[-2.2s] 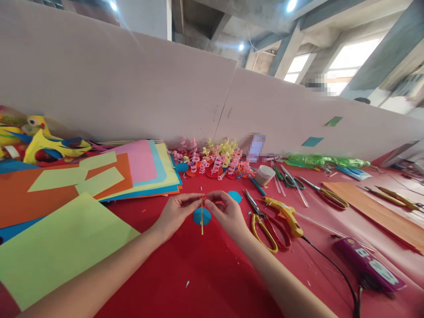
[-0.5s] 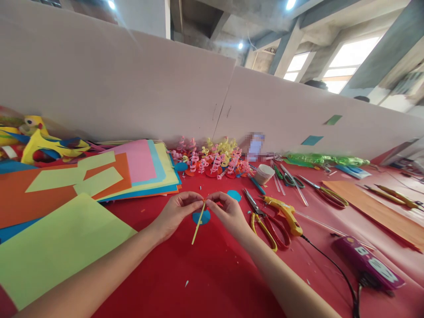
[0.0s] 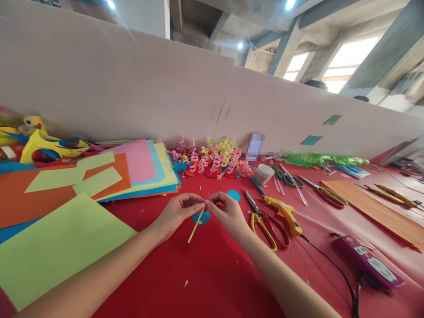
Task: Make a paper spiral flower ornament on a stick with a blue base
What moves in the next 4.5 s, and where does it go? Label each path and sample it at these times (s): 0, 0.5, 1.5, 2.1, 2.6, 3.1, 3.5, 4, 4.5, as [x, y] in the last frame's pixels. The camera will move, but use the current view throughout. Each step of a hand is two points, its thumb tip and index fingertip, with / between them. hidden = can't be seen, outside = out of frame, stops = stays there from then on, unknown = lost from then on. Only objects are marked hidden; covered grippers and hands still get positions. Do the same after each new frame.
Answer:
yellow stick with orange tip: [196, 224] [196, 226] [190, 217] [204, 223] [199, 199] [201, 200] [199, 198] [189, 191] [188, 193]
yellow hot glue gun: [285, 212] [285, 212] [285, 212] [285, 212] [285, 212] [289, 203] [291, 198] [222, 192] [218, 193]
left hand: [204, 204]/[203, 203] [205, 206]/[203, 204] [201, 201]/[201, 200] [207, 219]/[209, 217] [201, 203]/[200, 201] [202, 203]/[201, 201] [200, 204]/[200, 203] [191, 196]/[191, 197] [191, 196]/[190, 199]
right hand: [206, 201]/[208, 205] [206, 203]/[208, 206] [207, 206]/[205, 207] [213, 201]/[215, 204] [228, 186]/[226, 190] unknown

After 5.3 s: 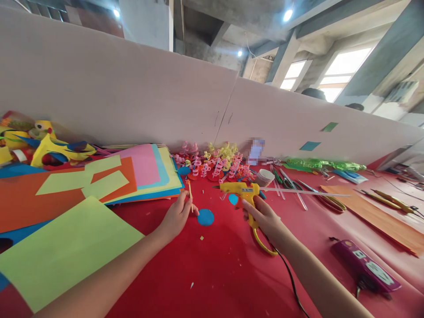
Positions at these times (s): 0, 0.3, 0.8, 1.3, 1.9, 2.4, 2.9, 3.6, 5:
yellow stick with orange tip: [191, 195] [195, 197] [198, 201] [198, 201] [198, 201] [197, 201] [197, 201] [209, 198] [208, 203]
yellow hot glue gun: [244, 192] [235, 209] [225, 208] [225, 208] [225, 208] [287, 199] [280, 211] stops
left hand: [193, 198]/[193, 201] [196, 202]/[196, 205] [199, 205]/[199, 209] [199, 205]/[199, 209] [199, 205]/[198, 208] [199, 205]/[199, 207] [198, 205]/[198, 208] [202, 206]/[204, 202] [207, 223]/[204, 212]
right hand: [241, 201]/[241, 205] [228, 219]/[232, 227] [221, 220]/[234, 226] unknown

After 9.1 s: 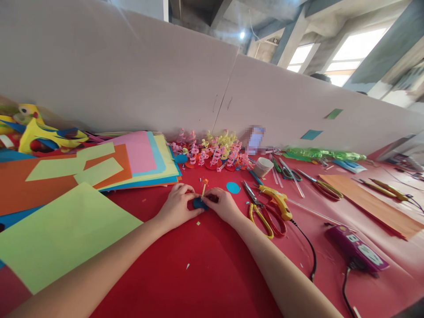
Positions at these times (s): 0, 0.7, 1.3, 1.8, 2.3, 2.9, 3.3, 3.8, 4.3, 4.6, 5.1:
left hand: [202, 210]/[201, 199] [202, 209]/[201, 198] [204, 191]/[205, 191] [204, 191]/[205, 192] [205, 192]/[205, 193] [205, 193]/[205, 193] [205, 192]/[205, 192] [206, 193]/[205, 187] [200, 182]/[199, 185] [161, 160]/[164, 165] [154, 157]/[156, 165]

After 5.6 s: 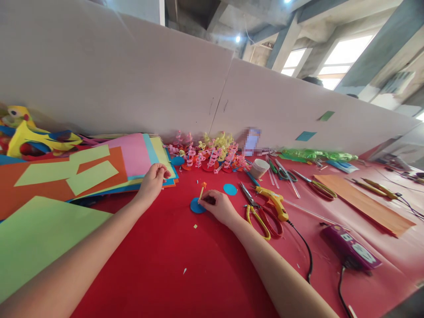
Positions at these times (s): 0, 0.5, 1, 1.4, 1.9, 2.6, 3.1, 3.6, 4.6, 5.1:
left hand: [165, 169]/[166, 172] [175, 174]/[174, 177] [178, 174]/[175, 177] [177, 173]/[176, 177] [176, 173]/[176, 177] [178, 175]/[178, 178] [180, 176]/[178, 179] [181, 178]/[180, 181] [182, 180]/[184, 186] [187, 187]/[184, 190]

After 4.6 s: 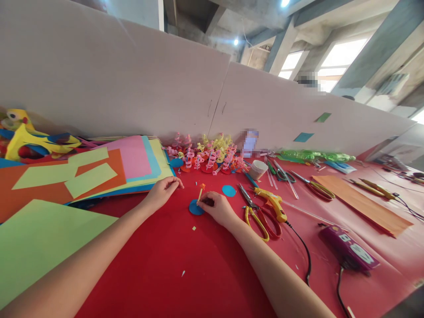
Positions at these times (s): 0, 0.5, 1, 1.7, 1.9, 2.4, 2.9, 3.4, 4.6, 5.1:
blue paper disc: [196, 208] [196, 208] [196, 208] [196, 208] [196, 208] [196, 208] [196, 208] [196, 208] [196, 208] [203, 196]
left hand: [181, 182]/[183, 188] [186, 189]/[183, 192] [185, 189]/[184, 193] [185, 190]/[183, 193] [185, 190]/[183, 193] [180, 189]/[183, 193] [193, 195]/[192, 194] [198, 199]/[200, 199] [185, 189]/[192, 185] [140, 199]/[139, 201]
right hand: [199, 204]/[198, 205] [199, 204]/[198, 205] [198, 204]/[198, 205] [199, 204]/[199, 205] [198, 204]/[199, 205] [198, 204]/[198, 205] [199, 204]/[198, 205] [198, 204]/[197, 204] [198, 204]/[198, 199] [204, 192]/[203, 192]

